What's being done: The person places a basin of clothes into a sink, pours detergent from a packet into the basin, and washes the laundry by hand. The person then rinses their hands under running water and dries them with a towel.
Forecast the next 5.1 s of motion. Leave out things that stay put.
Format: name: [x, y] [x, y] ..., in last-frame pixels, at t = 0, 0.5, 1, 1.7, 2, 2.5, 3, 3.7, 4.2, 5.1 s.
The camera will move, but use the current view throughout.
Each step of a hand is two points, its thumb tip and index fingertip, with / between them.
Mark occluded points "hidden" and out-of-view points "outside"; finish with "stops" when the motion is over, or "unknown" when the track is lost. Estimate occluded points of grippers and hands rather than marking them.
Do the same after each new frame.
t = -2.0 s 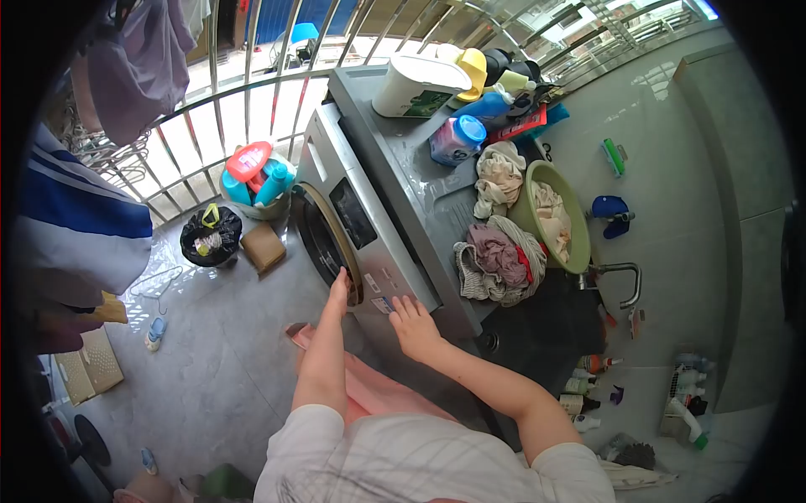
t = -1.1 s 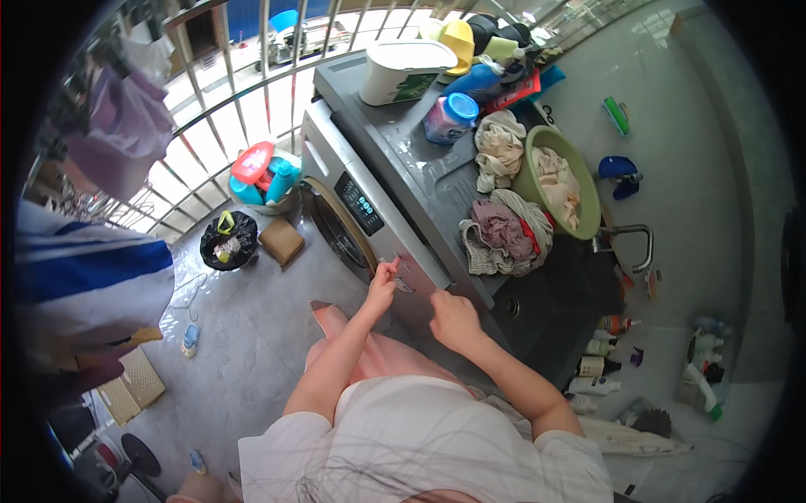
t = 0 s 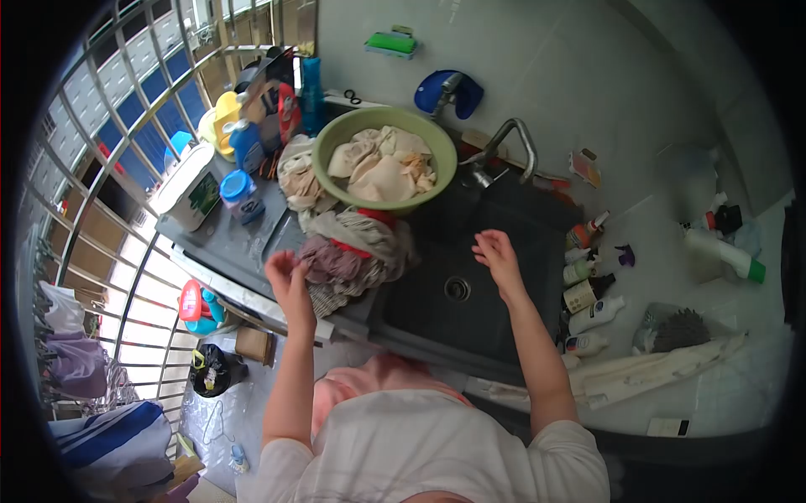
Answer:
green plastic basin: [384, 160] [387, 160] [402, 154] [490, 274] [494, 293] [473, 281] stops
bunch of cream-colored laundry: [383, 165] [384, 166] [396, 159] [485, 278] [492, 290] [471, 279] [463, 287] [447, 298] [464, 288] [447, 293]
left hand: [300, 264]/[283, 251] [336, 190]/[330, 184] [336, 193]/[326, 170] [450, 294]/[441, 265] [463, 305]/[458, 285] [445, 297]/[435, 280] [459, 287]/[467, 252] [449, 299]/[446, 279] [465, 288]/[474, 273] [445, 287]/[443, 275]
right hand: [480, 240]/[482, 234] [441, 158]/[456, 165] [455, 159]/[475, 161] [533, 298]/[548, 301] [528, 315]/[540, 317] [508, 301]/[519, 304] [469, 274]/[474, 262] [462, 279]/[464, 275] [480, 271]/[483, 276] [471, 270]/[465, 274]

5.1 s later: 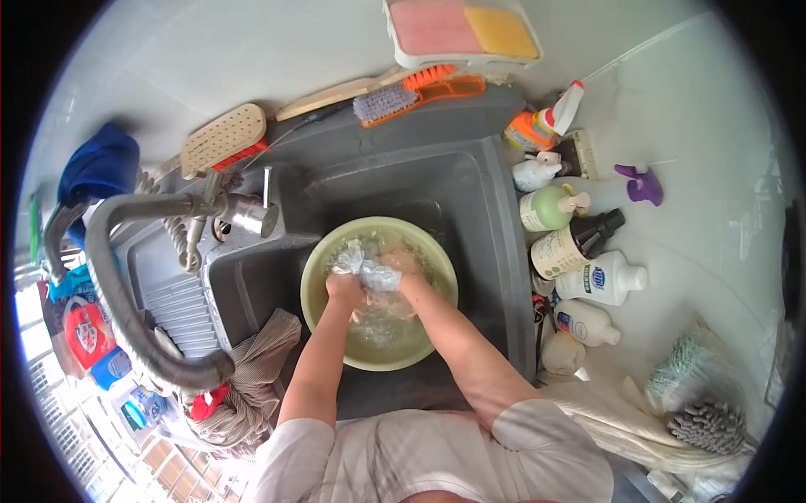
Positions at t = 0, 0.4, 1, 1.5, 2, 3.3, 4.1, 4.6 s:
bunch of cream-colored laundry: [377, 279] [379, 309] [378, 308] [389, 304] [389, 304] [378, 307] [378, 294] [376, 290]
bundle of striped, mauve and red clothes: [237, 397] [237, 397] [237, 397] [235, 391] [208, 405] [158, 284] stops
left hand: [361, 297]/[353, 276] [373, 356]/[373, 332] [262, 447]/[254, 444] [233, 458]/[194, 451] [222, 434]/[174, 422] [357, 339]/[356, 321] [391, 311]/[385, 286] [380, 306]/[361, 277]
right hand: [379, 259]/[378, 261] [406, 339]/[399, 319] [383, 368]/[374, 339] [267, 353]/[263, 330] [204, 414]/[177, 386] [369, 311]/[384, 281] [349, 313]/[355, 308] [368, 253]/[359, 237]

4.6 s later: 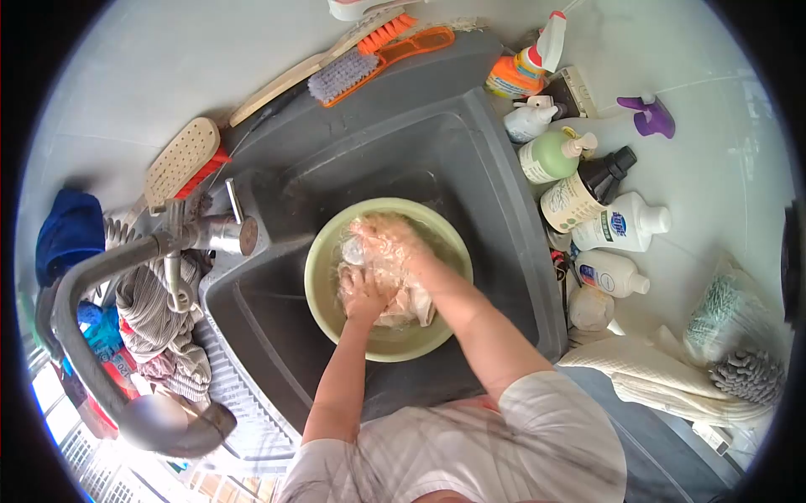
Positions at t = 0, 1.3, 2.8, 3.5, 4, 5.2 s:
bunch of cream-colored laundry: [384, 277] [385, 271] [382, 294] [386, 283] [384, 283] [398, 309]
left hand: [392, 293]/[366, 266] [388, 279]/[371, 249] [383, 319]/[383, 305] [386, 282]/[371, 247] [380, 300]/[358, 269] [406, 298]/[382, 270]
right hand: [366, 240]/[354, 226] [378, 255]/[385, 245] [391, 285]/[390, 263] [377, 271]/[384, 249] [388, 262]/[388, 239] [401, 342]/[422, 287]

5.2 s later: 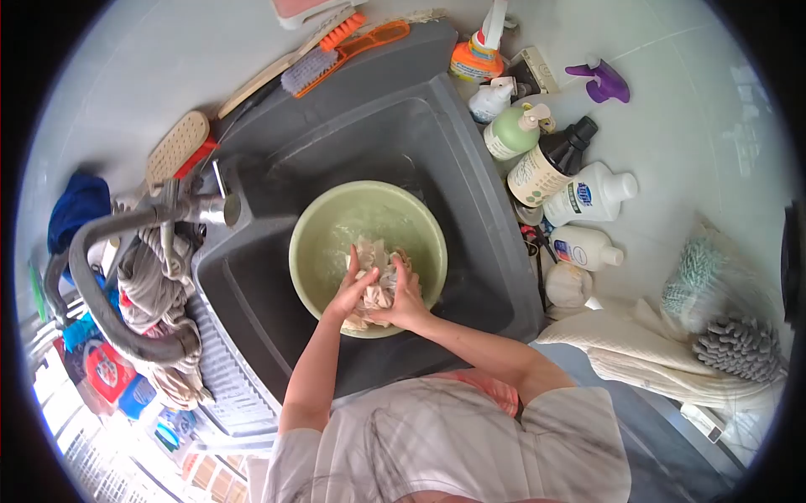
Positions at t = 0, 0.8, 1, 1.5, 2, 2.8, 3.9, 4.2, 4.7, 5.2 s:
green plastic basin: [368, 259] [369, 270] [365, 277] [359, 283] [336, 289] [388, 299] [346, 279] stops
bunch of cream-colored laundry: [373, 283] [399, 292] [405, 286] [399, 284] [380, 272] hidden [362, 257] stops
chrome faucet lever: [219, 179] [219, 179] [219, 179] [219, 179] [219, 179] [219, 179] [219, 179] [219, 196] [232, 185] [232, 185]
left hand: [378, 271]/[360, 248] [410, 327]/[395, 267] [413, 323]/[406, 270] [403, 320]/[389, 278] [365, 301]/[350, 268] [433, 287]/[424, 251] [289, 326]/[284, 308] [255, 380]/[249, 366] [171, 419]/[167, 415] [111, 373]/[115, 372]
right hand: [377, 315]/[397, 263] [421, 305]/[429, 294] [412, 307]/[418, 290] [400, 314]/[407, 298] [353, 322]/[357, 317] [376, 382]/[375, 394] [384, 267]/[383, 232] [230, 208]/[191, 198] [258, 273]/[264, 269] [269, 278]/[275, 292]

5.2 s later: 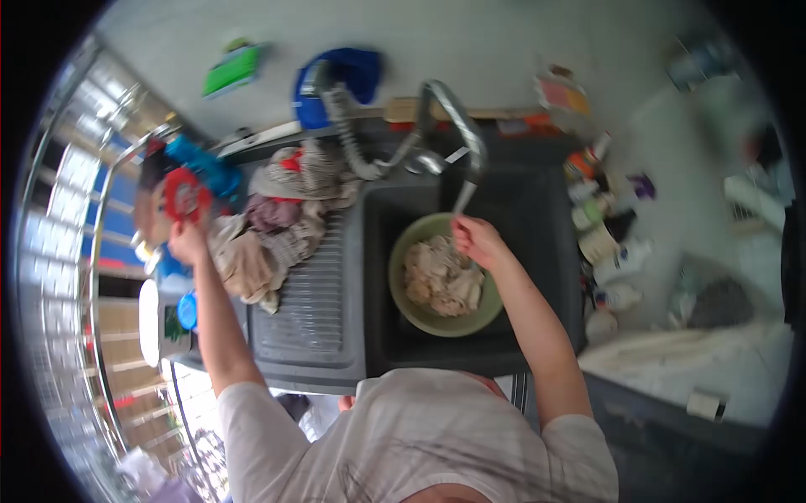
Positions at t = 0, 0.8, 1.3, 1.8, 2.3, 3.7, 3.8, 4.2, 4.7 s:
red detergent packet: [185, 199] [404, 283] [483, 255] [510, 276] [528, 273] [555, 273] [555, 271] [529, 279] [518, 290]
left hand: [184, 214]/[183, 220] [400, 282]/[400, 275] [483, 255]/[491, 256] [478, 268]/[464, 247] [479, 259]/[477, 252] [501, 256]/[503, 249] unknown
right hand: [457, 213]/[455, 224] [449, 350]/[445, 299] [495, 294]/[521, 265] [542, 294]/[552, 272] [565, 298]/[574, 270] [599, 297]/[610, 268] [600, 300]/[612, 271] [555, 311]/[566, 284] [554, 324]/[563, 301]

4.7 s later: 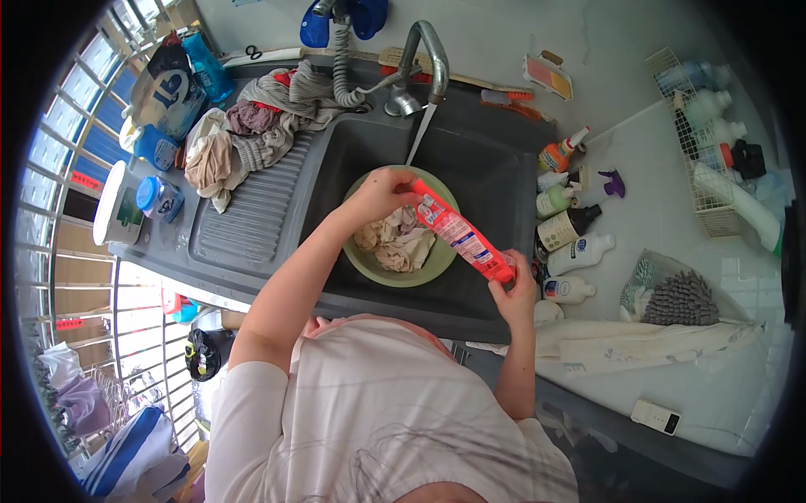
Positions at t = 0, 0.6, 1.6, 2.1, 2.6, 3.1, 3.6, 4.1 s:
red detergent packet: [461, 233] [462, 230] [367, 220] [187, 74] [204, 89] stops
left hand: [417, 198]/[418, 191] [414, 203]/[415, 199] [354, 201]/[360, 189] [174, 54]/[177, 49] [189, 65]/[196, 53] [337, 191]/[341, 169] [388, 247]/[391, 225] [402, 243]/[394, 204]
right hand: [494, 278]/[506, 253] [506, 269]/[516, 240] [453, 289]/[466, 263] [434, 278]/[446, 255] [426, 267]/[439, 249] [420, 219]/[421, 208] [398, 246]/[400, 236] [400, 217]/[407, 206]

